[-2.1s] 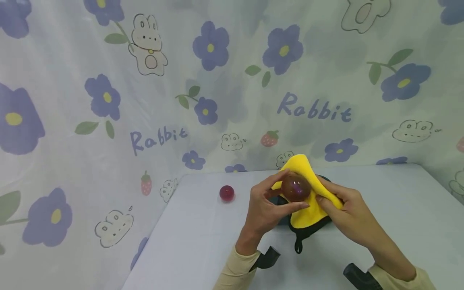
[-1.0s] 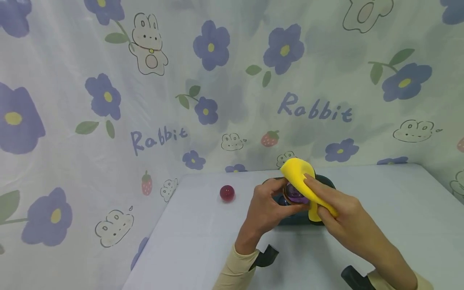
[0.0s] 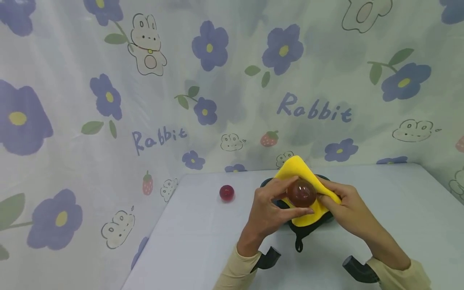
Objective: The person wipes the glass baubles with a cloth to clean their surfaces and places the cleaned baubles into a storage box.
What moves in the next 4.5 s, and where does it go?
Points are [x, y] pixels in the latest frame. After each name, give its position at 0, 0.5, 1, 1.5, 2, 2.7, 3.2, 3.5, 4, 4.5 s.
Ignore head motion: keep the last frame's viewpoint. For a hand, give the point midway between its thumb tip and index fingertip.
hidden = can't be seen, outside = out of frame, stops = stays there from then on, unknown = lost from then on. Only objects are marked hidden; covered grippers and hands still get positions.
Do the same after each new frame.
purple glass bauble: [302, 193] [309, 191] [306, 192] [308, 194] [315, 195] [314, 203] [315, 205] [315, 206] [315, 208] [318, 202]
yellow cleaning cloth: [307, 179] [313, 202] [318, 202] [345, 179] [355, 169] stops
left hand: [299, 196] [297, 190] [293, 187] [293, 192] [300, 195] [301, 204] [302, 206] [303, 208] [303, 209] [287, 188]
right hand: [307, 188] [309, 189] [317, 188] [356, 169] [367, 161] [368, 158] [366, 158] stops

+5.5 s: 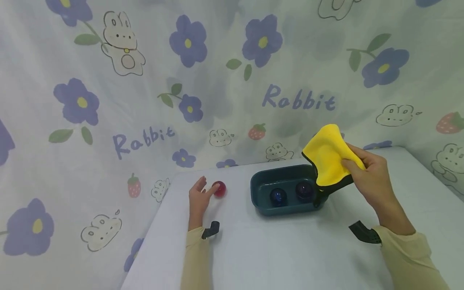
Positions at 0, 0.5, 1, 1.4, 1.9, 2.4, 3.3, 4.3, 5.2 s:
red glass bauble: [219, 188] [218, 189] [219, 189] [223, 185] [230, 177] [246, 175] [269, 183] [267, 183] [275, 190]
yellow cleaning cloth: [331, 159] [329, 159] [328, 160] [326, 160] [321, 162] [314, 166] [289, 182] [284, 182] [277, 177]
left hand: [203, 181] [209, 188] [210, 189] [214, 185] [223, 176] [239, 175] [264, 183] [263, 181] [274, 194]
right hand: [339, 150] [337, 150] [335, 151] [333, 152] [329, 154] [318, 158] [286, 177] [278, 185] [277, 188]

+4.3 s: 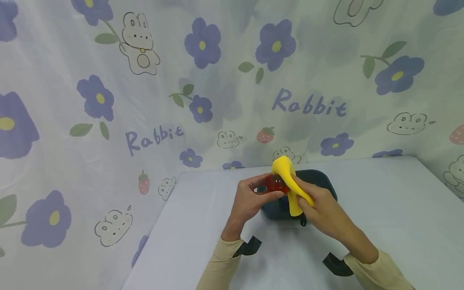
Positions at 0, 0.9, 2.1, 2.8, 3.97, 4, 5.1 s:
red glass bauble: [277, 185] [285, 193] [283, 185] [282, 187] [289, 194] [289, 194] [279, 185]
yellow cleaning cloth: [294, 185] [287, 180] [295, 199] [299, 193] [295, 180] [296, 180] [296, 199]
left hand: [272, 184] [284, 196] [276, 182] [276, 182] [286, 196] [286, 195] [274, 181]

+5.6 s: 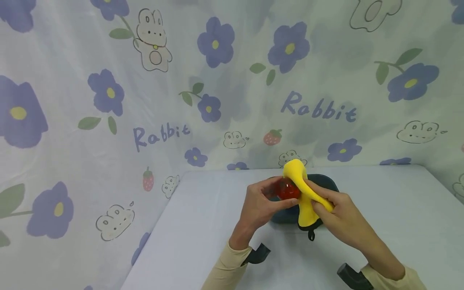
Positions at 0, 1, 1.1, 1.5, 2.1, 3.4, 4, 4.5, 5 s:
red glass bauble: [288, 190] [299, 198] [298, 196] [296, 192] [289, 187] [298, 199] [301, 199] [295, 190] [287, 185]
yellow cleaning cloth: [306, 193] [305, 182] [306, 181] [310, 193] [304, 202] [302, 185] [306, 182] [311, 199] [306, 200]
left hand: [287, 190] [297, 200] [296, 199] [293, 191] [284, 183] [297, 203] [298, 198] [290, 189] [283, 181]

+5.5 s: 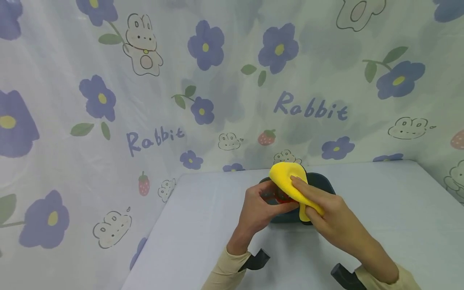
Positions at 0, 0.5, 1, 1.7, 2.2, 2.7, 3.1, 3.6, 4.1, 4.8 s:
red glass bauble: [283, 195] [291, 199] [291, 195] [283, 187] [281, 187] [288, 197] [294, 201] [293, 198] [281, 187] [285, 192]
yellow cleaning cloth: [292, 182] [296, 185] [303, 186] [299, 201] [302, 194] [293, 182] [297, 185] [301, 184] [298, 202] [300, 190]
left hand: [285, 194] [289, 201] [287, 194] [278, 183] [278, 185] [288, 197] [292, 201] [290, 197] [278, 184] [285, 193]

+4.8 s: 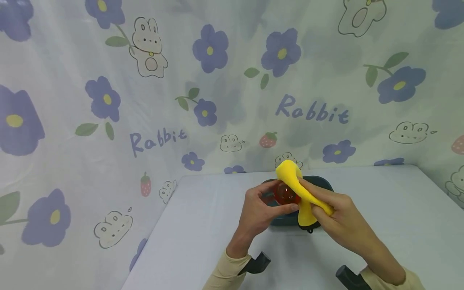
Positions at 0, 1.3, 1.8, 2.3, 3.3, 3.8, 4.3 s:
red glass bauble: [287, 193] [293, 197] [284, 189] [283, 191] [297, 203] [293, 198] [286, 191]
yellow cleaning cloth: [302, 191] [303, 185] [300, 203] [303, 200] [299, 187] [303, 187] [301, 206]
left hand: [286, 193] [290, 196] [282, 187] [281, 190] [295, 205] [290, 197] [283, 190]

